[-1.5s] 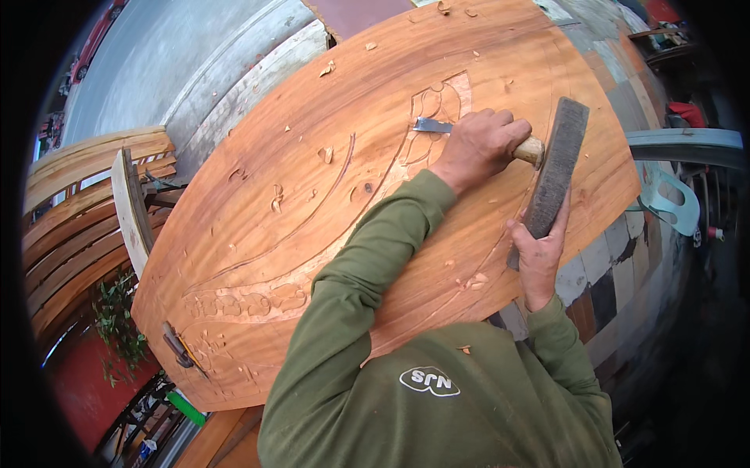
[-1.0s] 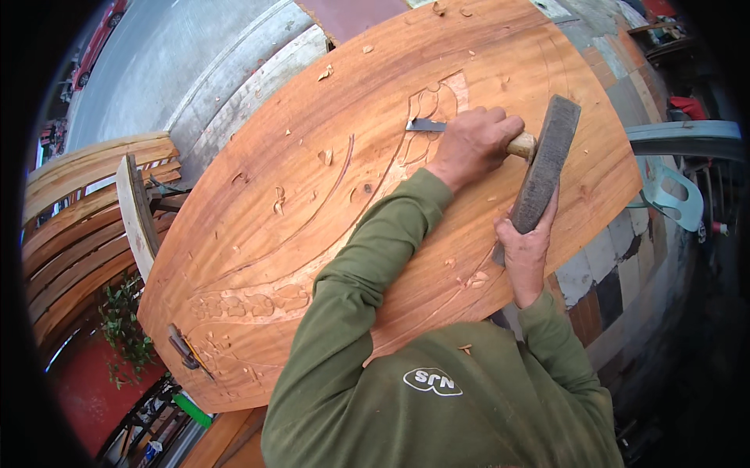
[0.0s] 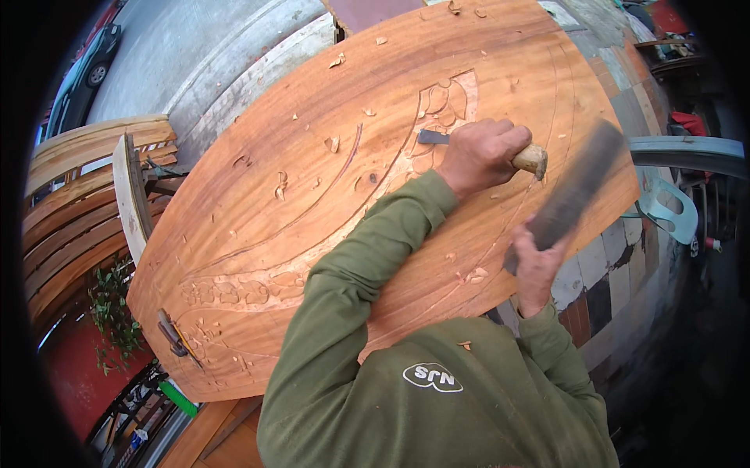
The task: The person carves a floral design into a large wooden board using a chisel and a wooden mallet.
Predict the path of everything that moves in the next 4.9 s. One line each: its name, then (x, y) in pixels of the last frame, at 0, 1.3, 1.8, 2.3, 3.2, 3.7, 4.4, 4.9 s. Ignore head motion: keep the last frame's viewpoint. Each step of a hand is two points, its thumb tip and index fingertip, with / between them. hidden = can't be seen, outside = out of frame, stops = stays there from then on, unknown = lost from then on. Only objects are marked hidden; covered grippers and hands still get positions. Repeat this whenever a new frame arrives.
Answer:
wide chisel with wooden handle: (484, 147) (478, 169) (472, 182) (450, 205) (331, 142) (340, 118) (347, 114) (353, 114)
dark wooden block mallet: (570, 195) (575, 213) (593, 218) (565, 257) (562, 164) (516, 43) (382, 45) (306, 64)
left hand: (522, 151)/(519, 145) (515, 177)/(513, 174) (509, 191)/(508, 185) (480, 224)/(482, 217) (305, 105)/(310, 98) (297, 85)/(305, 89) (319, 69)/(325, 81) (323, 72)/(328, 87)
right hand: (535, 227)/(570, 205) (528, 254)/(571, 220) (545, 255)/(583, 225) (520, 282)/(570, 257) (540, 228)/(550, 186) (502, 102)/(509, 54) (339, 7)/outside (367, 31)/(302, 34)

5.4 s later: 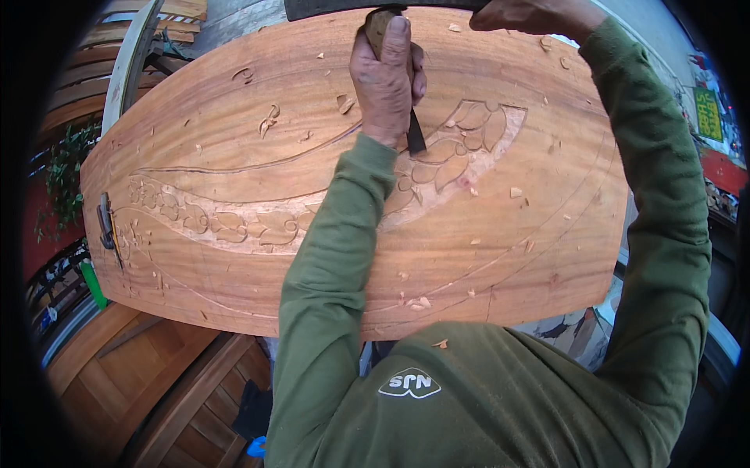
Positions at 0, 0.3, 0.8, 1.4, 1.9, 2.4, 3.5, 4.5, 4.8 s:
wide chisel with wooden handle: (398, 82) (383, 82) (397, 76) (393, 82) (412, 73) (410, 73) (371, 90) (366, 99) (369, 100)
dark wooden block mallet: (377, 4) (361, 4) (335, 6) (304, 10) (349, 3) (335, 3) hidden (331, 27) (346, 20)
left hand: (394, 21)/(396, 30) (366, 21)/(370, 29) (388, 19)/(382, 31) (384, 19)/(386, 27) (402, 8)/(411, 19) (397, 12)/(408, 23) (348, 21)/(357, 21) (353, 42)/(354, 55) (360, 40)/(361, 56)
right hand: (477, 14)/outside outside (473, 2)/outside (460, 12)/outside (479, 9)/outside (486, 16)/outside outside (415, 5)/outside (424, 13)/outside

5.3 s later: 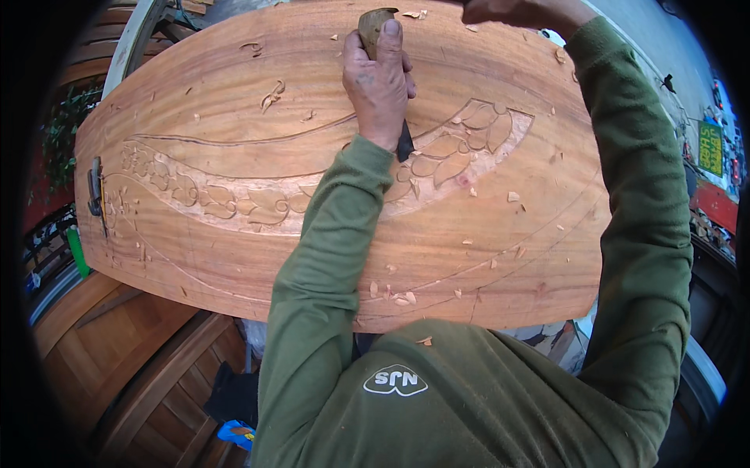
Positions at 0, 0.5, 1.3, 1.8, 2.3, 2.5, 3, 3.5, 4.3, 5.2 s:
wide chisel with wooden handle: (389, 84) (414, 149) (466, 225) (446, 233) (439, 216) (438, 219) (440, 209) (446, 212) (457, 205) (493, 196)
dark wooden block mallet: (487, 38) (578, 93) (610, 251) (495, 337) (460, 349) (461, 360) (477, 287) (492, 322) (487, 312) (522, 291)
left hand: (393, 24)/(395, 38) (420, 156)/(412, 113) (494, 239)/(518, 217) (460, 273)/(486, 279) (448, 255)/(460, 252) (449, 256)/(456, 251) (456, 245)/(461, 240) (458, 248)/(464, 246) (475, 242)/(478, 235) (517, 233)/(523, 218)
right hand: (469, 10)/outside (557, 149)/(587, 102) (549, 243)/(565, 246) (425, 338)/(459, 337) (398, 336)/(439, 338) (410, 313)/(447, 319) (401, 290)/(440, 296) (409, 312)/(450, 314) (416, 291)/(447, 294) (462, 295)/(492, 297)

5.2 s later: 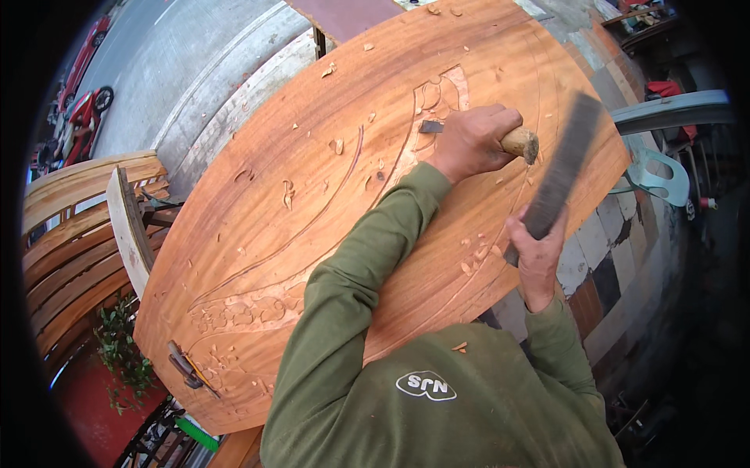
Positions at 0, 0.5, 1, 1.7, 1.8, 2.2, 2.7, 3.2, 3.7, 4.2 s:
wide chisel with wooden handle: (480, 136) (475, 140) (482, 133) (469, 140) (456, 178) (273, 253) (271, 258) (272, 251) (270, 252) (275, 264)
dark wooden block mallet: (558, 177) (567, 187) (568, 183) (558, 163) (574, 161) (569, 154) (560, 147) (553, 140) (552, 147) (580, 143)
left hand: (518, 143)/(511, 129) (514, 152)/(509, 144) (521, 142)/(513, 133) (508, 144)/(506, 140) (492, 170)/(494, 166) (294, 213)/(267, 206) (284, 215)/(252, 213) (286, 209)/(252, 211) (278, 214)/(242, 220) (395, 223)/(360, 201)
right hand: (523, 217)/(545, 202) (519, 219)/(536, 207) (528, 210)/(541, 202) (517, 200)/(534, 190) (531, 192)/(547, 182) (534, 186)/(547, 174) (530, 179)/(539, 165) (526, 176)/(533, 159) (526, 184)/(534, 170) (558, 182)/(560, 163)

